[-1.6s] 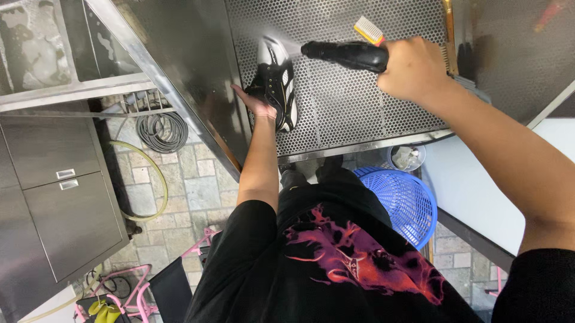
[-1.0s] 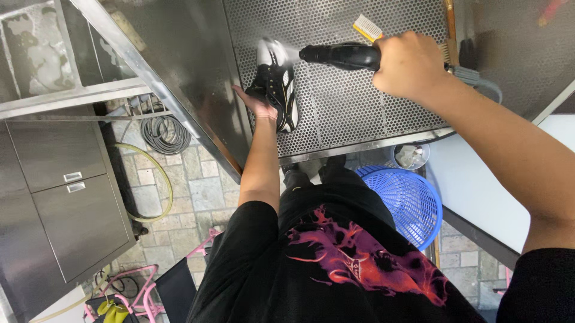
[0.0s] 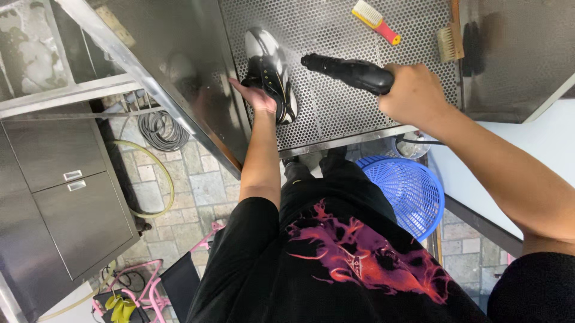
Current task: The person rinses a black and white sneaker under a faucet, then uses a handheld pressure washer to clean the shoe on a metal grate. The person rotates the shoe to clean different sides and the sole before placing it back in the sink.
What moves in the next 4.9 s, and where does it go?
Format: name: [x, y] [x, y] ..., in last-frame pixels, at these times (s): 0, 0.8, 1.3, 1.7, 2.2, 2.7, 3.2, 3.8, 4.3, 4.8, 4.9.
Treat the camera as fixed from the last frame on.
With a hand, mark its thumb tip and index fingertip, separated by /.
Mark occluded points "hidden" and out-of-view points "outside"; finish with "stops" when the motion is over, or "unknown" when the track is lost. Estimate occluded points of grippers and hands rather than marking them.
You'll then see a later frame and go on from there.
black and white sneaker: [270, 75] [269, 78] [268, 79] [277, 88] [275, 89] [279, 86] [290, 76] [281, 80] [277, 41] [258, 53] [255, 55]
black pressure washer gun: [354, 74] [354, 90] [360, 100] [351, 126] [345, 132] [351, 126] [361, 133] [347, 140] [348, 124] [337, 117] [337, 117]
left hand: [224, 75]/[250, 59] [223, 76]/[250, 63] [227, 78]/[248, 75] [281, 105]/[280, 92] [266, 97]/[271, 91] [275, 92]/[278, 85] [293, 92]/[299, 95] [291, 99]/[289, 94] [274, 37]/[272, 33] [238, 53]/[246, 42] [257, 57]/[247, 42]
right hand: [386, 95]/[385, 86] [383, 107]/[383, 100] [376, 123]/[384, 116] [362, 147]/[367, 138] [358, 154]/[361, 146] [367, 145]/[370, 138] [373, 155]/[377, 146] [363, 159]/[363, 147] [366, 146]/[372, 141] [353, 139]/[358, 131] [353, 136]/[357, 130]

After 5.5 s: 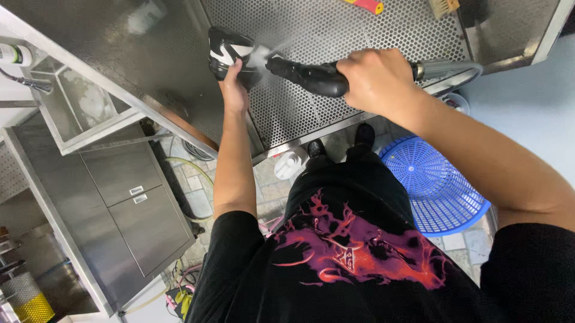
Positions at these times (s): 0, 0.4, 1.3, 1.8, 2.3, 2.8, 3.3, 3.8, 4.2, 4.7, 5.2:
black and white sneaker: [235, 57] [235, 62] [257, 73] [256, 70] [243, 69] [242, 63] [252, 56] [249, 66] [248, 67] [255, 74] [258, 76]
black pressure washer gun: [314, 77] [315, 38] [315, 35] [313, 34] [309, 27] [346, 26] [344, 77] [333, 78] [332, 84] [354, 92] [355, 94]
left hand: [239, 62]/[232, 48] [247, 67]/[240, 55] [274, 80]/[269, 71] [271, 75]/[266, 65] [243, 70]/[247, 57] [250, 59]/[250, 54] [257, 57]/[261, 64] [256, 65]/[256, 80] [255, 70]/[260, 67] [256, 75]/[264, 70] [260, 79]/[266, 75]
right hand: [350, 84]/[348, 76] [333, 61]/[350, 42] [333, 60]/[348, 63] [333, 59]/[347, 63] [328, 54]/[339, 54] [361, 55]/[380, 40] [358, 99]/[369, 91] [348, 97]/[355, 93] [348, 100]/[357, 96] [357, 118]/[361, 115] [358, 117]/[361, 116]

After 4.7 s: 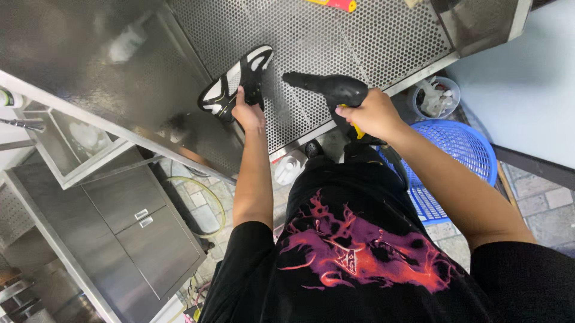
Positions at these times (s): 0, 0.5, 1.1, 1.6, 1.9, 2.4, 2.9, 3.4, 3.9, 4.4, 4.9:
black and white sneaker: [236, 83] [240, 84] [239, 83] [243, 74] [261, 76] [259, 75] [258, 75] [258, 72] [261, 73] [261, 72] [257, 71]
black pressure washer gun: [334, 88] [335, 89] [336, 82] [354, 86] [344, 91] [334, 93] [337, 95] [338, 86] [333, 56] [327, 57] [340, 58]
left hand: [237, 84]/[245, 78] [242, 87]/[248, 82] [238, 85]/[245, 78] [240, 79]/[245, 72] [245, 86]/[251, 72] [235, 85]/[250, 68] [232, 83]/[248, 66] [235, 80]/[250, 63] [244, 79]/[257, 61] [241, 78]/[254, 62] [236, 77]/[250, 60]
right hand: [341, 113]/[345, 110] [341, 112]/[344, 111] [342, 106]/[348, 110] [362, 111]/[372, 103] [369, 106]/[377, 104] [345, 115]/[353, 108] [350, 118]/[357, 111] [356, 104]/[363, 96] [354, 76]/[361, 65] [347, 75]/[359, 64] [360, 75]/[373, 70]

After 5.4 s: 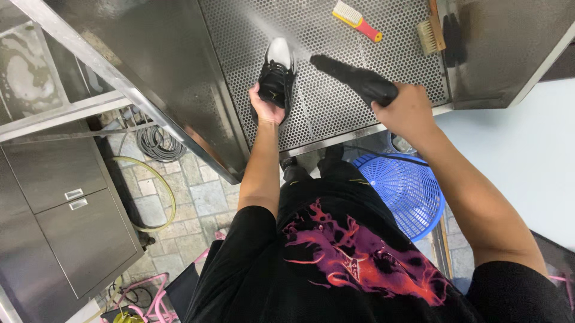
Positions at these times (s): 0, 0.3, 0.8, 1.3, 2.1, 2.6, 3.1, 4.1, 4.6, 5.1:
black and white sneaker: [276, 78] [277, 76] [280, 48] [284, 41] [269, 34] [256, 51] [258, 51] [270, 50] [275, 56] [291, 83]
black pressure washer gun: [360, 81] [359, 81] [402, 111] [393, 111] [407, 105] [370, 102] [361, 98] [363, 111] [318, 119] [310, 98]
left hand: [255, 79]/[272, 66] [256, 79]/[272, 66] [253, 78]/[264, 53] [256, 64]/[273, 43] [289, 26]/[291, 22] [288, 40]/[287, 41] [286, 43]/[284, 45] [245, 40]/[268, 30] [270, 49]/[262, 42] [286, 85]/[282, 82]
right hand: [373, 103]/[384, 97] [368, 105]/[383, 99] [397, 136]/[405, 134] [391, 138]/[397, 130] [419, 134]/[434, 135] [397, 125]/[399, 113] [390, 117]/[394, 110] [373, 136]/[384, 129] [331, 143]/[337, 131] [314, 115]/[322, 111]

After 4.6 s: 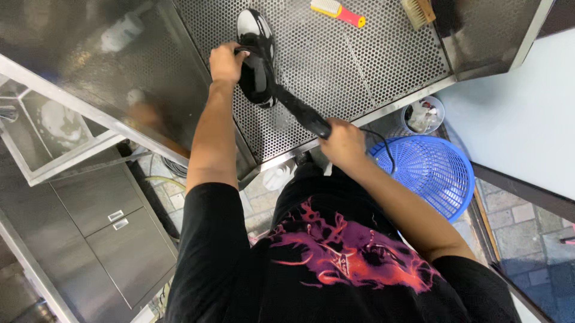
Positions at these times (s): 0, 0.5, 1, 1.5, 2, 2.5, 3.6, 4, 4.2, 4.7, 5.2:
black and white sneaker: [256, 58] [276, 82] [270, 87] [259, 75] [257, 75] [251, 76] [216, 49] [217, 59] [217, 60] [244, 68] [248, 76]
black pressure washer gun: [305, 113] [297, 93] [307, 98] [303, 96] [301, 104] [305, 98] [304, 53] [304, 61] [305, 63] [322, 90] [318, 94]
left hand: [249, 52]/[241, 47] [272, 85]/[268, 82] [224, 66]/[226, 66] [193, 67]/[200, 58] [191, 76]/[194, 64] [191, 72]/[190, 62] [148, 56]/[139, 20] [151, 69]/[145, 33] [170, 62]/[154, 36] [242, 63]/[228, 44] [250, 74]/[238, 57]
right hand: [321, 135]/[326, 123] [304, 109]/[313, 104] [305, 114]/[305, 106] [305, 111]/[309, 100] [303, 116]/[312, 108] [303, 115]/[310, 107] [299, 76]/[303, 80] [298, 86]/[298, 80] [306, 89]/[303, 78] [342, 108]/[348, 99] [345, 104]/[349, 103]

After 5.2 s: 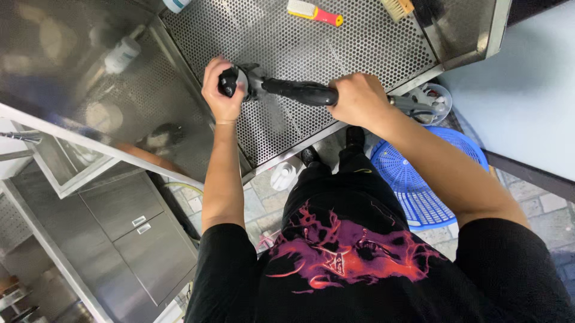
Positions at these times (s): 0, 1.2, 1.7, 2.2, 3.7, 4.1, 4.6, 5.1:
black and white sneaker: [241, 83] [227, 84] [229, 80] [225, 63] [222, 83] [226, 85] [224, 81] [219, 82]
black pressure washer gun: [305, 92] [281, 79] [327, 93] [303, 98] [269, 97] [264, 94] [263, 92] [262, 89]
left hand: [242, 80]/[229, 66] [221, 84]/[208, 68] [219, 77]/[209, 52] [206, 68]/[193, 31] [209, 88]/[192, 57] [225, 94]/[204, 59] [221, 91]/[201, 54] [211, 92]/[189, 53]
right hand: [331, 100]/[335, 98] [303, 89]/[304, 79] [341, 111]/[346, 102] [321, 118]/[325, 110] [287, 108]/[290, 103] [284, 109]/[287, 103] [283, 104]/[286, 98] [281, 102]/[283, 97]

